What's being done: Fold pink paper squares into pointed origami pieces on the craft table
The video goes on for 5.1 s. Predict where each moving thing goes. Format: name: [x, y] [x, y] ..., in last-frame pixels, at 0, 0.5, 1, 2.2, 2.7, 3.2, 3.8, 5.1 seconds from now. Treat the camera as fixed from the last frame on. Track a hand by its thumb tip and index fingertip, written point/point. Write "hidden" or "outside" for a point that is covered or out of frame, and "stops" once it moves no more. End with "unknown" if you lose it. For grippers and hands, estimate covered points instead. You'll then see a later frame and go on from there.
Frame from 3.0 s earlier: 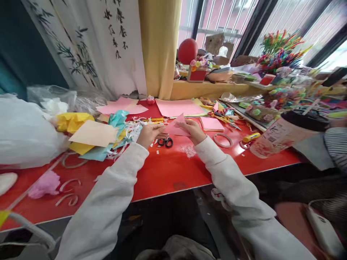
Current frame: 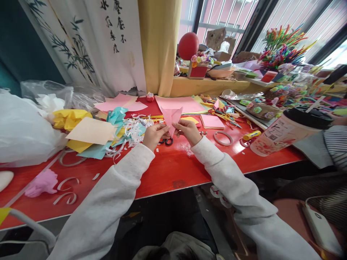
folded pink origami paper: [171, 118] [171, 120] [171, 121] [162, 122] [159, 121] [156, 119] [156, 119] [166, 121]
left hand: [171, 127]/[170, 129] [171, 127]/[168, 130] [168, 125]/[166, 129] [167, 127]/[164, 129] [165, 125]/[163, 126] [163, 121]/[159, 123] [163, 121]/[160, 122] [160, 118]/[161, 126]
right hand: [174, 123]/[175, 128] [172, 126]/[176, 131] [168, 130]/[172, 131] [166, 140]/[167, 145] [167, 140]/[164, 143] [167, 138]/[167, 141] [165, 137]/[163, 139] [168, 134]/[165, 137]

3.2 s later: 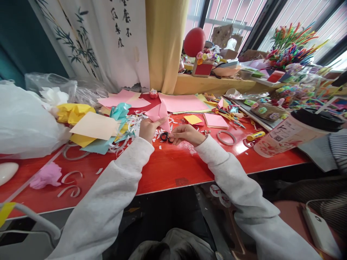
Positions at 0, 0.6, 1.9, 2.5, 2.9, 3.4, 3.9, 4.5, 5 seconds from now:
folded pink origami paper: [160, 116] [161, 115] [170, 118] [164, 135] [169, 127] [177, 124] [185, 124] [179, 123] [178, 125]
left hand: [167, 118]/[163, 120] [167, 118]/[164, 119] [164, 115]/[165, 123] [149, 107]/[151, 106] [166, 121]/[164, 120] [175, 126]/[168, 123] [176, 139]/[183, 129] [177, 130]/[175, 132] [178, 131]/[175, 132]
right hand: [171, 136]/[171, 138] [169, 134]/[166, 136] [172, 131]/[168, 134] [177, 146]/[176, 149] [179, 122]/[175, 124] [180, 120]/[178, 124] [183, 119]/[183, 122] [176, 122]/[178, 123] [176, 125]/[182, 128]

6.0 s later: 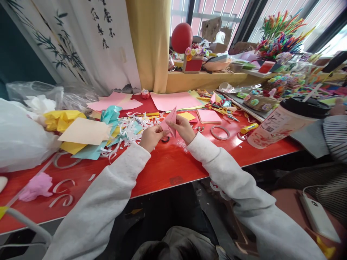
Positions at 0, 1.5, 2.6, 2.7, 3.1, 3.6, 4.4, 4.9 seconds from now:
folded pink origami paper: [170, 122] [164, 122] [159, 120] [159, 120] [159, 120] [162, 122] [161, 119] [162, 119]
left hand: [170, 131]/[165, 136] [160, 123]/[158, 127] [161, 122]/[160, 124] [162, 121]/[160, 124] [163, 123]/[160, 125] [164, 125]/[161, 128] [165, 126]/[162, 118] [165, 126]/[162, 117]
right hand: [168, 120]/[169, 122] [166, 123]/[168, 128] [165, 129]/[166, 128] [165, 126]/[166, 126] [163, 129]/[165, 128] [163, 128]/[164, 129] [166, 124]/[166, 125] [166, 126]/[169, 126]

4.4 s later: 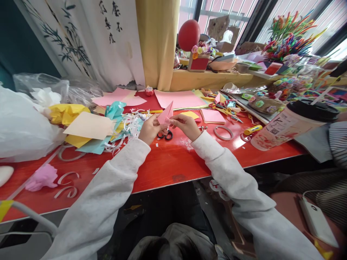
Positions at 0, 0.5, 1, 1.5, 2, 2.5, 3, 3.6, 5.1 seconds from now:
folded pink origami paper: [166, 116] [166, 116] [167, 116] [164, 114] [166, 115] [164, 114] [166, 115] [168, 117] [166, 127]
left hand: [170, 124]/[167, 115] [170, 123]/[167, 114] [171, 125]/[168, 117] [169, 123]/[166, 119] [170, 124]/[168, 120] [168, 123]/[166, 120] [170, 125]/[169, 120] [171, 127]/[170, 122] [167, 123]/[164, 119]
right hand: [171, 122]/[171, 123] [171, 123]/[174, 124] [171, 123]/[177, 118] [172, 119]/[171, 123] [172, 120]/[172, 123] [177, 115]/[177, 114] [172, 124]/[175, 123] [171, 124]/[173, 123] [170, 132]/[171, 130]

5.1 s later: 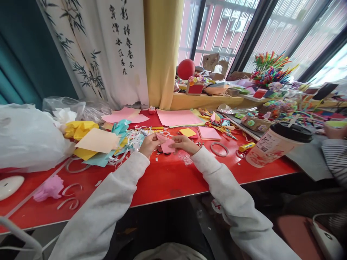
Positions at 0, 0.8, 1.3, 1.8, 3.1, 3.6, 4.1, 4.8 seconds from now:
left hand: [167, 140]/[165, 136] [166, 142]/[167, 136] [165, 140]/[165, 137] [167, 141]/[168, 136] [167, 144]/[169, 138] [166, 144]/[168, 140] [167, 145]/[170, 140] [170, 143]/[169, 144]
right hand: [169, 148]/[170, 146] [173, 141]/[169, 135] [172, 140]/[168, 139] [171, 144]/[167, 143] [171, 148]/[167, 144] [172, 146]/[166, 138] [171, 145]/[167, 143] [170, 145]/[167, 146]

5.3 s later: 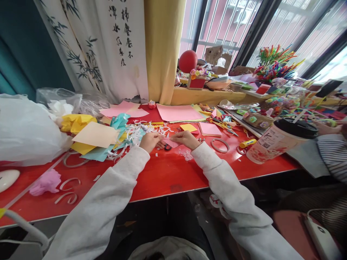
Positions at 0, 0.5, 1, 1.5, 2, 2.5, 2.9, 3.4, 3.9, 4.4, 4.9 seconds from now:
folded pink origami paper: [170, 142] [169, 144] [167, 145] [168, 146] [171, 138] [169, 135] [168, 135] [166, 137] [165, 140] [164, 142] [164, 144]
left hand: [168, 135]/[165, 140] [166, 134]/[165, 137] [164, 133]/[160, 138] [163, 132]/[160, 138] [172, 140]/[173, 136] [170, 139]/[171, 131] [170, 138]/[170, 135] [171, 139]/[173, 133] [167, 139]/[172, 135] [165, 141]/[170, 139] [166, 143]/[173, 138]
right hand: [171, 139]/[169, 140] [169, 142]/[171, 146] [169, 148]/[169, 149] [169, 149]/[169, 151] [168, 143]/[168, 140] [171, 136]/[170, 139] [173, 134]/[172, 135] [173, 137]/[171, 136] [174, 137]/[171, 136] [173, 139]/[170, 144] [172, 144]/[168, 147]

